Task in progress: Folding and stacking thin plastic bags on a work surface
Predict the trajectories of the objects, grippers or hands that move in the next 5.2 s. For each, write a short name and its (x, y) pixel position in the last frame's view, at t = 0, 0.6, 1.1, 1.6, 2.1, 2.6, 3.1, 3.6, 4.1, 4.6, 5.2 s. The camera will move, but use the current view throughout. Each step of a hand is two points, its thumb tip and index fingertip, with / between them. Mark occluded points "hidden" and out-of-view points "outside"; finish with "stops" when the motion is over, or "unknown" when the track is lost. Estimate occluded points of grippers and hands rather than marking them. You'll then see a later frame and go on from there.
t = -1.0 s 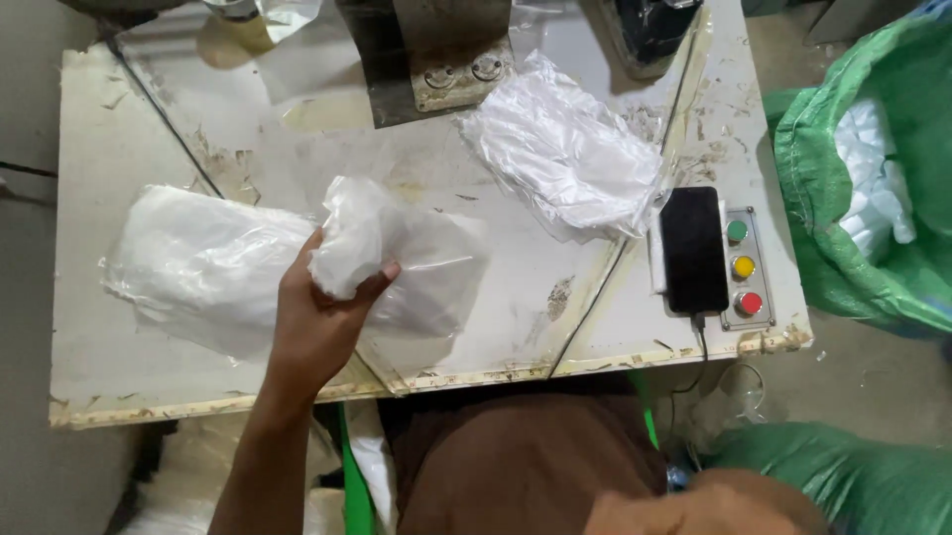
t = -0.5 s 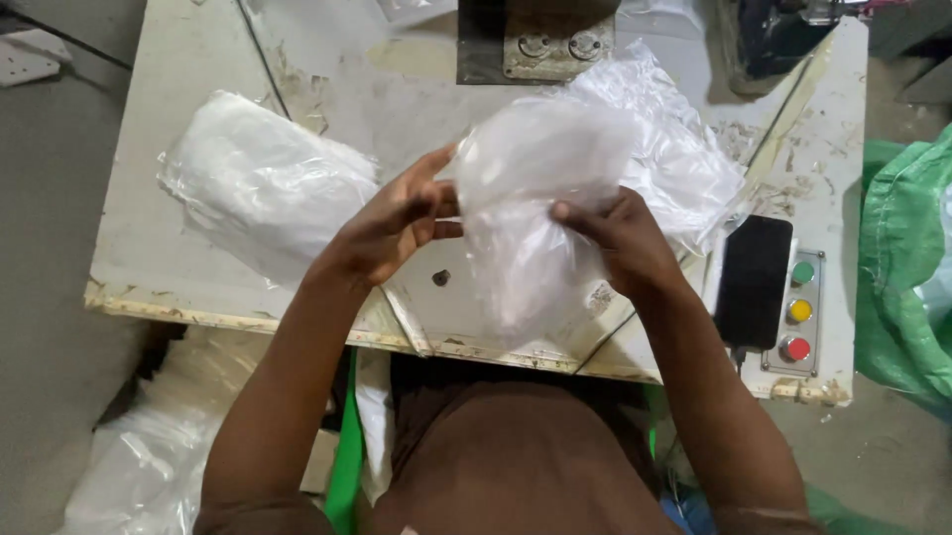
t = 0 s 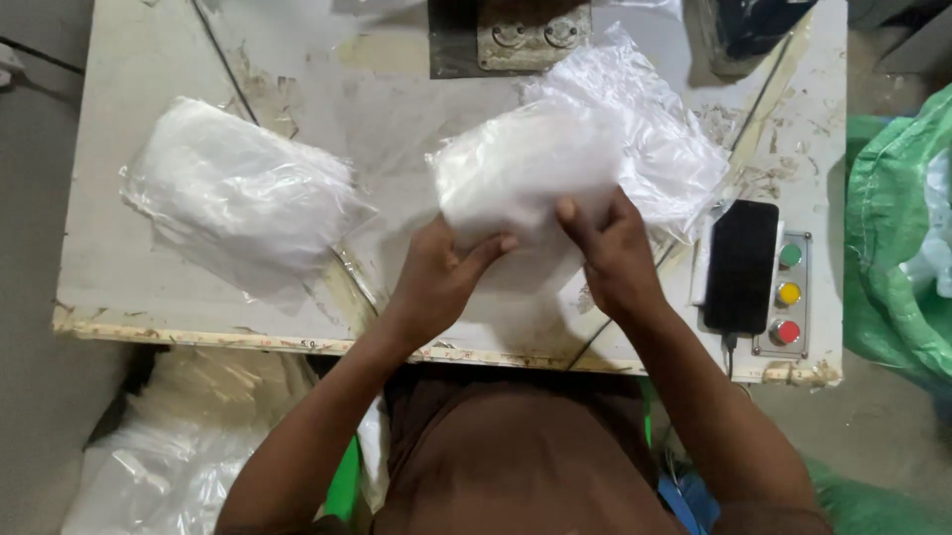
bundle of translucent white plastic bags: (528, 175) (512, 389) (511, 413) (528, 291) (572, 320) (550, 234) (470, 254) (524, 274) (486, 256) (507, 281) (509, 289)
single clear plastic bag: hidden hidden hidden hidden hidden (255, 201) (275, 223) (446, 260) (451, 247) (507, 278) (513, 282)
left hand: (514, 251)/(502, 237) (463, 421)/(490, 411) (489, 433)/(483, 375) (480, 289)/(482, 247) (323, 214)/(307, 202) (287, 211)/(285, 210) (318, 230)/(328, 231) (447, 302)/(453, 259) (518, 313)/(531, 297) (517, 301)/(503, 242) (516, 315)/(505, 255)
right hand: (558, 221)/(564, 201) (569, 384)/(557, 337) (534, 382)/(495, 392) (563, 312)/(563, 319) (570, 332)/(575, 307) (541, 250)/(563, 227) (463, 272)/(474, 234) (547, 291)/(545, 269) (524, 288)/(517, 301) (544, 276)/(526, 279) (489, 349)/(497, 277)

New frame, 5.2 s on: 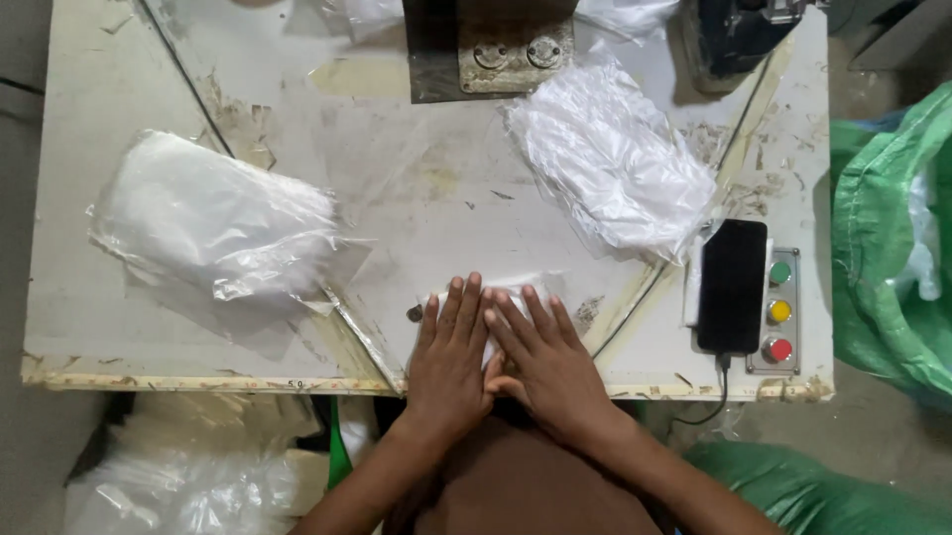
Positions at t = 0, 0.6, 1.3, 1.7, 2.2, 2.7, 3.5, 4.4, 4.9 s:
bundle of translucent white plastic bags: (498, 320) (512, 339) (528, 391) (530, 371) (518, 269) (547, 285) (623, 319) (591, 328) (591, 328)
bundle of crinkled white plastic bags: (610, 160) (610, 160) (610, 160) (610, 160) (610, 160) (610, 160) (610, 160) (611, 178) (590, 159)
single clear plastic bag: (503, 312) (513, 324) (528, 391) (530, 371) (518, 269) (547, 285) (623, 319) (591, 328) (591, 328)
left hand: (507, 346)/(492, 286) (512, 337)/(484, 281) (529, 371)/(521, 351) (520, 349)/(531, 333) (499, 306)/(536, 283) (547, 331)/(571, 317) (611, 336)/(622, 315) (606, 165)/(553, 158) (589, 274)/(576, 245)
right hand: (483, 383)/(486, 308) (528, 334)/(530, 291) (546, 368)/(534, 351) (547, 340)/(544, 340) outside outside/(783, 5) (621, 323)/(676, 291) (627, 165)/(632, 155) (636, 237)/(697, 164)

